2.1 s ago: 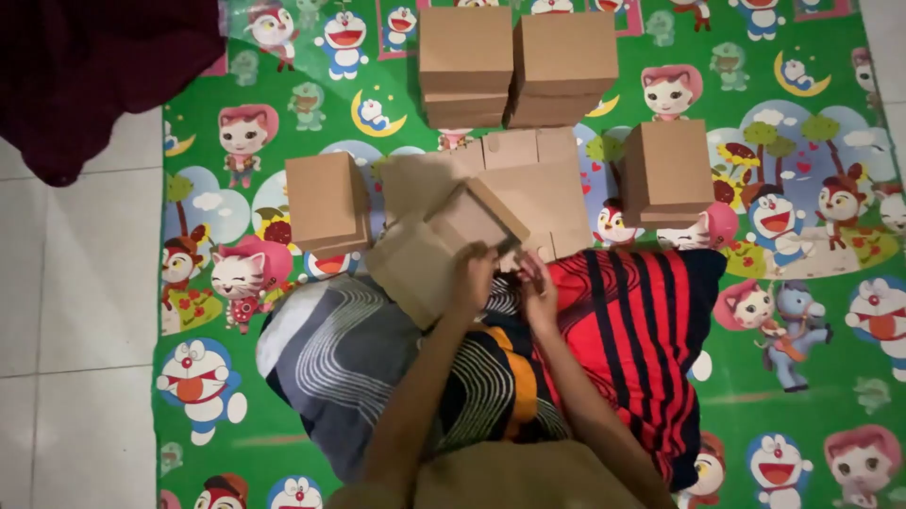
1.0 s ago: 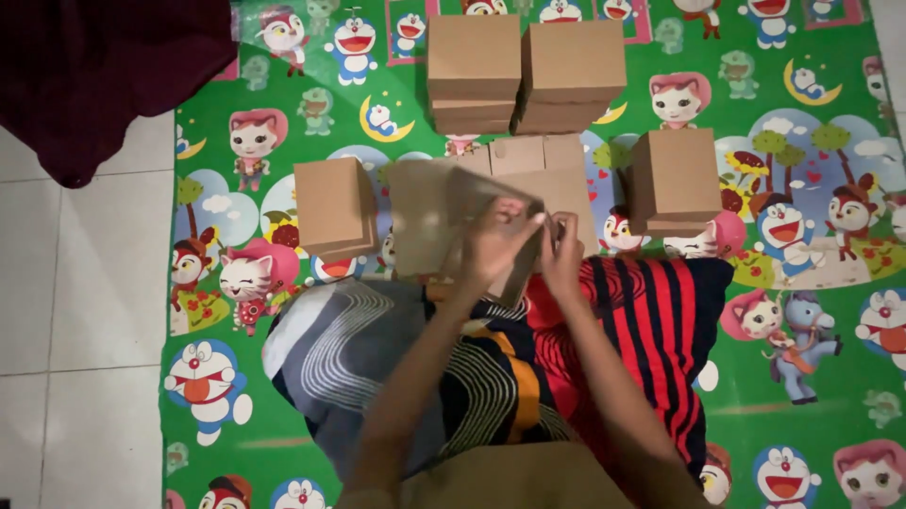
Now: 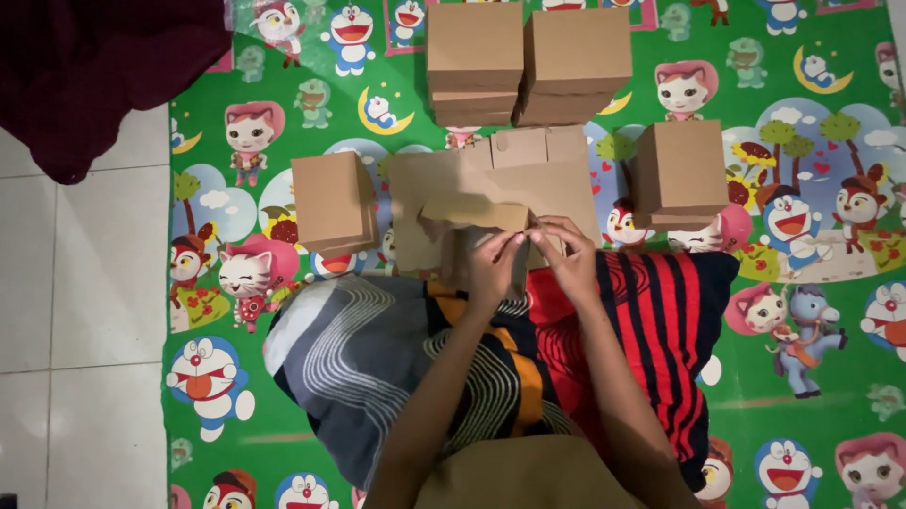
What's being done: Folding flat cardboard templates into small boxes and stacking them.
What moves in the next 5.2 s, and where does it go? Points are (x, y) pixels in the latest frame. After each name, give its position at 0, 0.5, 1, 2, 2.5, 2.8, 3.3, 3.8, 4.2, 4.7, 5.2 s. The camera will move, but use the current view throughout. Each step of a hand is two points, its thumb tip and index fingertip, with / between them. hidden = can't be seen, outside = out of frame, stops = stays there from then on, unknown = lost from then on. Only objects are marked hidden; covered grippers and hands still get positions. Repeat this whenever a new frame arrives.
small brown cardboard box: (478, 235) (470, 237) (478, 237) (509, 212) (505, 207) (505, 207) (505, 207) (505, 207) (498, 209) (512, 191) (479, 177)
left hand: (521, 237)/(520, 231) (521, 243)/(508, 230) (529, 246)/(521, 234) (477, 250)/(451, 241) (484, 270)/(484, 264) (478, 281)/(473, 275) (485, 287)/(483, 281) (487, 283)/(489, 278) (489, 292)/(477, 277) (477, 260)/(477, 243) (452, 188)/(413, 176)
right hand: (530, 238)/(531, 231) (532, 241)/(532, 234) (521, 245)/(544, 212) (501, 281)/(518, 288) (488, 280)/(503, 273) (497, 285)/(502, 280) (494, 283)/(499, 277) (496, 283)/(496, 276) (493, 287)/(498, 285) (514, 266)/(517, 261) (551, 218)/(570, 198)

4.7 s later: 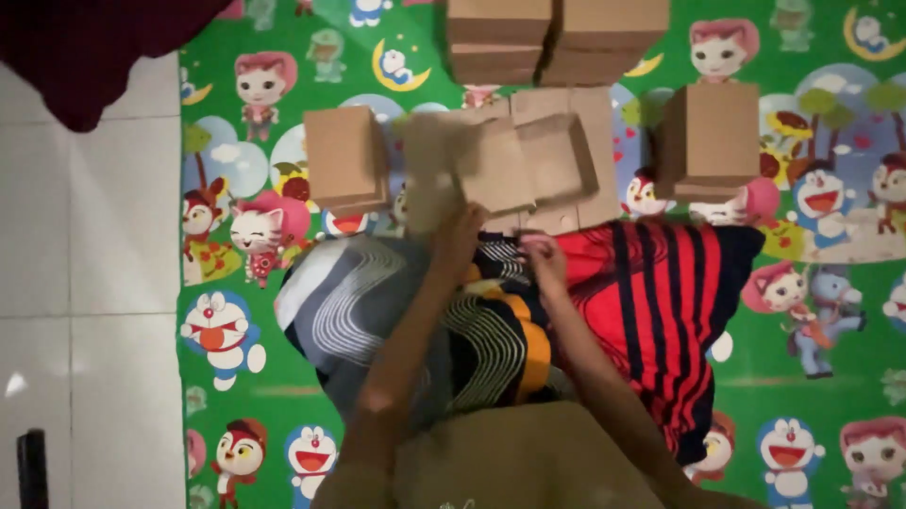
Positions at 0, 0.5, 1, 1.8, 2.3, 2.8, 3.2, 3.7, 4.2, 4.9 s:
small brown cardboard box: (524, 164) (490, 148) (500, 182) (500, 199) (495, 197) (490, 199) (493, 252) (739, 109) (730, 133) (725, 120)
left hand: (485, 234)/(486, 217) (462, 160)/(422, 146) (444, 159)/(447, 170) (457, 201)/(455, 178) (476, 214)/(449, 192) (468, 216)/(441, 216) (468, 254)/(448, 253) (464, 251)/(478, 253) (585, 186)/(585, 183) (700, 138)/(674, 150)
right hand: (523, 241)/(526, 237) (563, 193)/(583, 173) (541, 166)/(541, 166) (554, 193)/(538, 169) (537, 201)/(540, 188) (528, 204)/(532, 195) (532, 270)/(541, 240) (742, 154)/(736, 164) (779, 158)/(823, 180) (754, 144)/(748, 157)

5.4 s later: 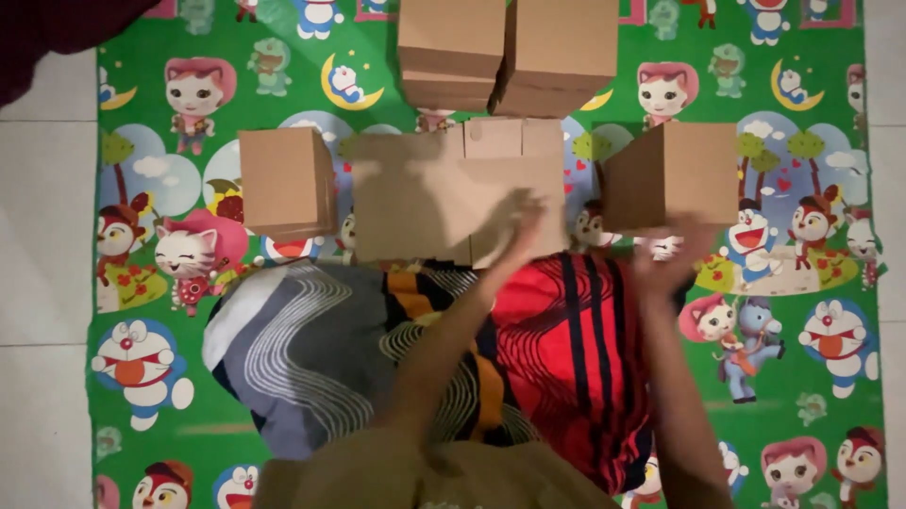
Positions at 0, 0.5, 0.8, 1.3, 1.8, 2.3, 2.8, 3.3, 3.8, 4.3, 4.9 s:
flat die-cut cardboard template: (459, 194) (459, 194) (459, 194) (459, 194) (459, 194) (459, 194) (461, 202) (454, 202) (455, 202) (458, 194) (441, 203)
left hand: (550, 197)/(541, 196) (428, 289)/(415, 281) (489, 318)/(494, 289) (490, 321)/(484, 287) (485, 315)/(462, 286) (419, 271)/(423, 274) (421, 277)/(426, 276) (419, 281)/(424, 272) (422, 285)/(426, 280) (433, 284)/(437, 278) (436, 229)/(421, 204)
right hand: (653, 236)/(679, 216) (548, 231)/(573, 224) (535, 234)/(548, 227) (524, 270)/(538, 256) (517, 282)/(532, 280) (533, 250)/(562, 233) (546, 234)/(554, 229) (500, 256)/(505, 242) (493, 237)/(505, 166) (511, 227)/(536, 203) (435, 262)/(441, 220)

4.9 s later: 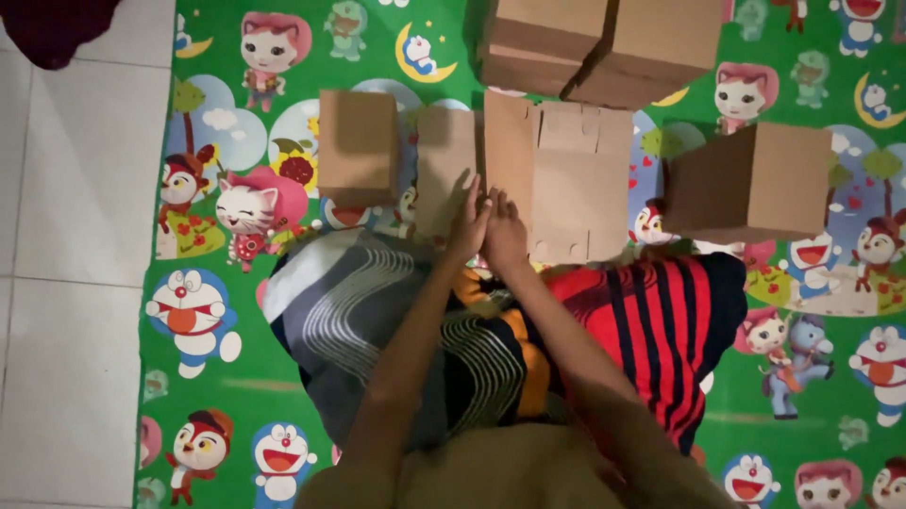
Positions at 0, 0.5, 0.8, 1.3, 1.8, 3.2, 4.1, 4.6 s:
flat die-cut cardboard template: (495, 173) (492, 168) (495, 170) (492, 164) (498, 171) (532, 177) (513, 167) (506, 158)
left hand: (491, 197)/(477, 171) (490, 205)/(488, 165) (489, 206)/(494, 168) (480, 207)/(431, 175) (452, 221)/(417, 187) (503, 198)/(494, 173) (533, 187)/(532, 156) (529, 155)/(518, 120)
right hand: (484, 231)/(496, 189) (507, 232)/(508, 200) (495, 178)/(510, 142) (471, 192)/(520, 163) (510, 196)/(524, 198) (556, 214)/(588, 184) (527, 210)/(562, 174) (523, 205)/(559, 175)

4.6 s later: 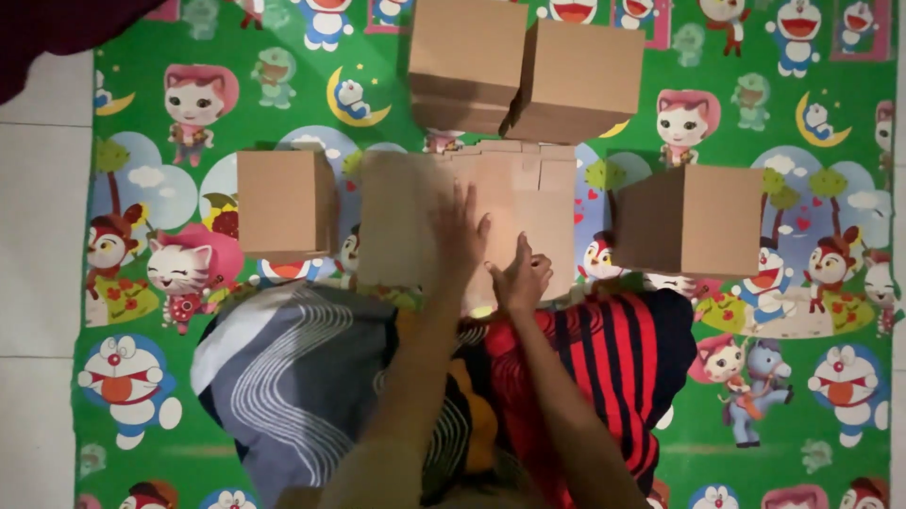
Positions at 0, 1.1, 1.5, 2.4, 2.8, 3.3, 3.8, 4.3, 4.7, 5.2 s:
flat die-cut cardboard template: (464, 226) (445, 262) (452, 260) (458, 252) (464, 261) (466, 249) stops
left hand: (490, 218)/(475, 186) (384, 258)/(377, 227) (350, 267)/(338, 232) (447, 328)/(446, 311) (457, 311)/(441, 283) (462, 310)/(460, 304) (469, 275)/(465, 281) (468, 277)/(460, 276) (492, 340)/(498, 310) (501, 346)/(499, 304)
right hand: (487, 267)/(522, 235) (514, 311)/(526, 280) (522, 328)/(522, 298) (522, 338)/(517, 321) (533, 312)/(536, 311) (527, 307)/(540, 302) (534, 303)/(532, 305) (503, 312)/(515, 302) (502, 310)/(524, 307) (503, 314)/(524, 304)

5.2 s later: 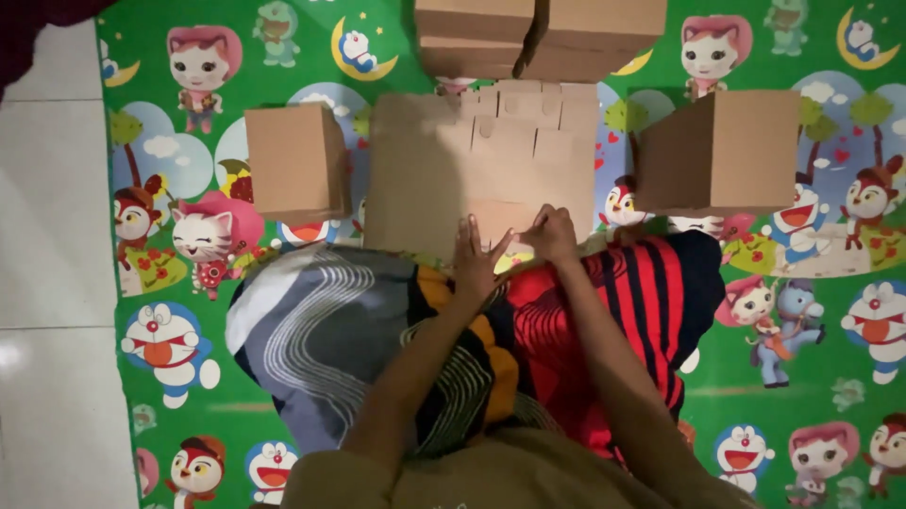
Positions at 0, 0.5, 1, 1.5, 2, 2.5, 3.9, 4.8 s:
flat die-cut cardboard template: (476, 174) (479, 176) (498, 170) (494, 161) (483, 164) (476, 164) (494, 174) (488, 176)
left hand: (518, 271)/(513, 228) (480, 256)/(486, 229) (462, 258)/(464, 213) (452, 205)/(451, 201) (463, 243)/(458, 204) (468, 256)/(460, 215) (406, 260)/(391, 205) (418, 243)/(411, 235)
right hand: (517, 240)/(538, 228) (533, 230)/(551, 225) (506, 270)/(495, 220) (496, 225)/(496, 215) (466, 211)/(496, 209) (469, 210)/(484, 201) (486, 227)/(504, 216) (486, 226)/(501, 218)

